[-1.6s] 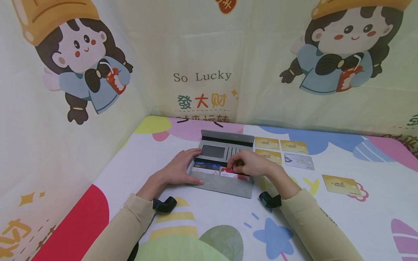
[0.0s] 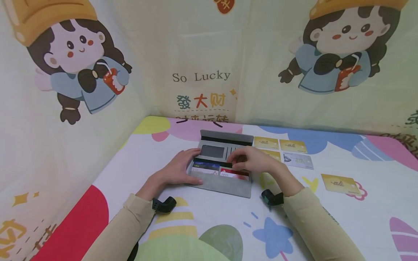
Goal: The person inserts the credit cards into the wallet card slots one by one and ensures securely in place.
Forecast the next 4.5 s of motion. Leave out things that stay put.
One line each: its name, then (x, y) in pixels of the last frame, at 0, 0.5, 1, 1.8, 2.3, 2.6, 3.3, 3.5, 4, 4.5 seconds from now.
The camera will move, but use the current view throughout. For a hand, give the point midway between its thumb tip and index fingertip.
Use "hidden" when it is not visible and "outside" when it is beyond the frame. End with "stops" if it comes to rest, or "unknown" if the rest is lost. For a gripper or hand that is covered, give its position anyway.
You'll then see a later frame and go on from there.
gold credit card: (340, 184) (340, 184) (340, 184) (340, 184) (340, 184) (340, 184) (343, 184) (342, 184) (333, 186) (313, 178)
right hand: (230, 167) (242, 163) (268, 164) (317, 165) (337, 172) (342, 179) (342, 184) (340, 184) (333, 179) (315, 171)

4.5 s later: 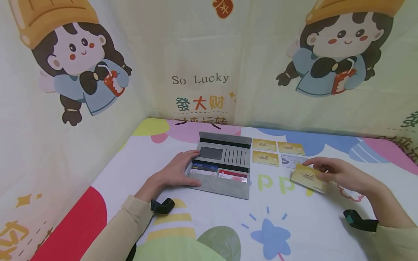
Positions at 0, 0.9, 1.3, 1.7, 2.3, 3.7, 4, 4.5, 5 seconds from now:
gold credit card: (310, 178) (277, 165) (269, 163) (258, 162) (241, 162) (235, 166) stops
right hand: (312, 173) (280, 159) (273, 158) (260, 157) (243, 156) (234, 161) (234, 161) (234, 163) (233, 166)

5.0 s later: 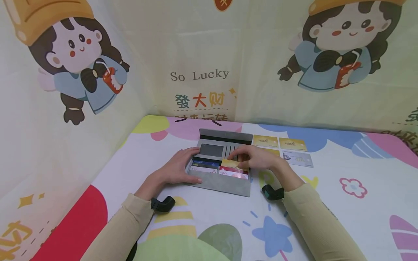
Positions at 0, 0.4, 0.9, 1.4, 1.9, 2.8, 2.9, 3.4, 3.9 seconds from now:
right hand: (234, 163) (235, 160) (232, 164) (232, 165) (232, 166) (235, 160) (236, 160) (247, 155) (266, 152)

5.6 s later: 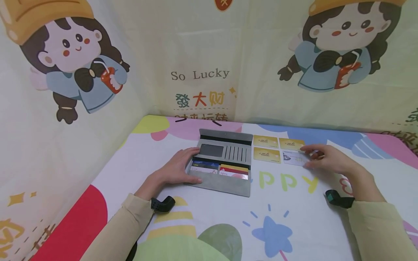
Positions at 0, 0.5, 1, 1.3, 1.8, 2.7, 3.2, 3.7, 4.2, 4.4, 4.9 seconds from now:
silver credit card: (297, 159) (298, 158) (296, 159) (296, 158) (296, 156) (282, 151) (266, 152) (260, 153) (259, 155) stops
right hand: (304, 159) (305, 161) (303, 160) (302, 159) (302, 157) (289, 152) (272, 152) (266, 154) (263, 157) (260, 156) (265, 157)

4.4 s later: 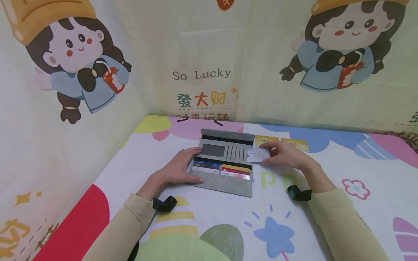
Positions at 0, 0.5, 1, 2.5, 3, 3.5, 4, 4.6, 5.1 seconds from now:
silver credit card: (259, 154) (259, 155) (255, 155) (250, 154) stops
right hand: (262, 156) (267, 157) (261, 157) (251, 156) (256, 155) (263, 155) (270, 153) (276, 152) (278, 153)

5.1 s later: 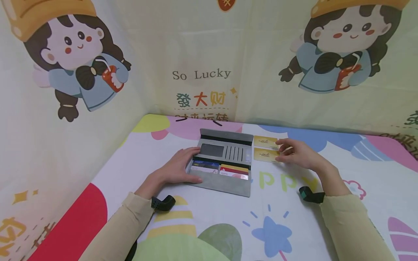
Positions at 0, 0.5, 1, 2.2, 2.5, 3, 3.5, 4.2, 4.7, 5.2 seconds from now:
gold credit card: (267, 155) (267, 155) (268, 156) (267, 155) (267, 153) (265, 151) (258, 152) (255, 154) stops
right hand: (277, 153) (278, 157) (277, 159) (276, 158) (276, 156) (273, 154) (267, 154) (264, 156) (263, 157) (259, 158)

